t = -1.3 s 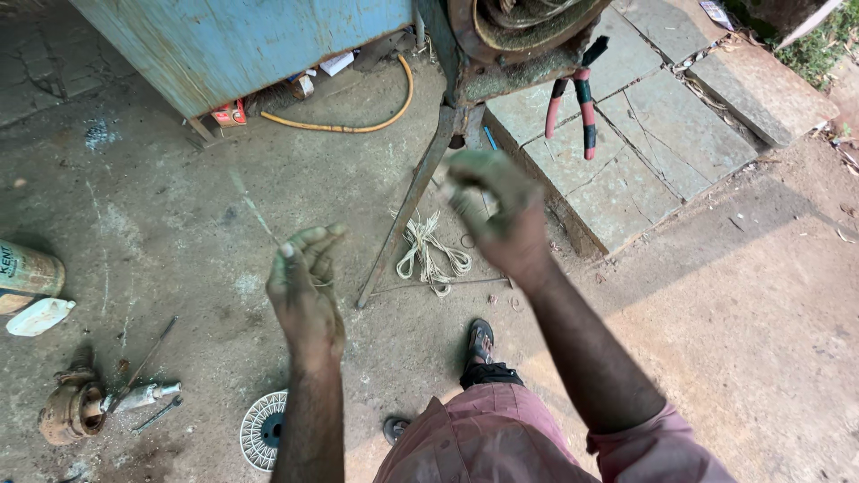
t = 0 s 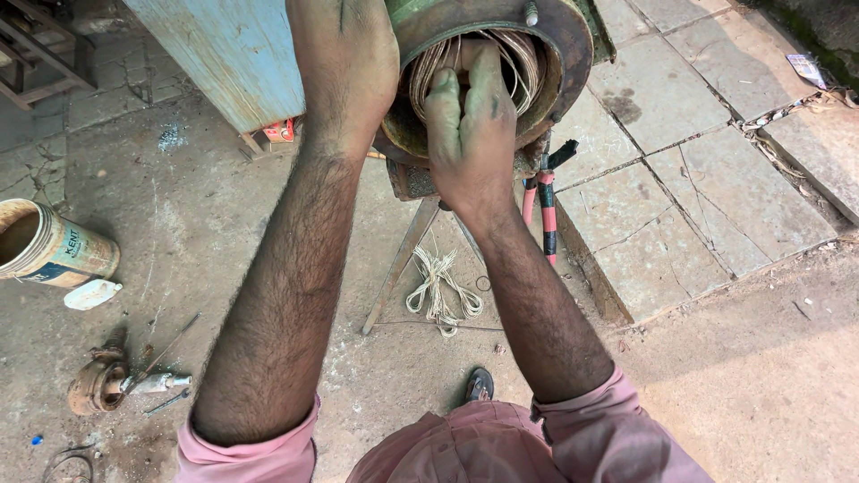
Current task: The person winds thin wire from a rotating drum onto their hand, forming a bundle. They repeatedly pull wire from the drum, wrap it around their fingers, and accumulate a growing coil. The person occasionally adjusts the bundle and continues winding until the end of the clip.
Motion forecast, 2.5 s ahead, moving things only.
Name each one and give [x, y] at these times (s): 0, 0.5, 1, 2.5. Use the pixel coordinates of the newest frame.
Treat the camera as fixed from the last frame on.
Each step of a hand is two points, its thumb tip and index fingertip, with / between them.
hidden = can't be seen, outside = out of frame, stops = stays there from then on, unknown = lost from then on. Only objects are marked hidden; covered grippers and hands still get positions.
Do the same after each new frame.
round metal motor housing (drum): [483, 74] [500, 66] [526, 64] [514, 84]
thin copper wire coil: [476, 60] [507, 71] [537, 77] [512, 86]
left hand: outside [520, 41]/outside [553, 26]/outside [487, 37]/outside
right hand: [451, 82]/[457, 74] [459, 83]/[451, 81] [506, 94]/[505, 144] [436, 131]/[439, 127]

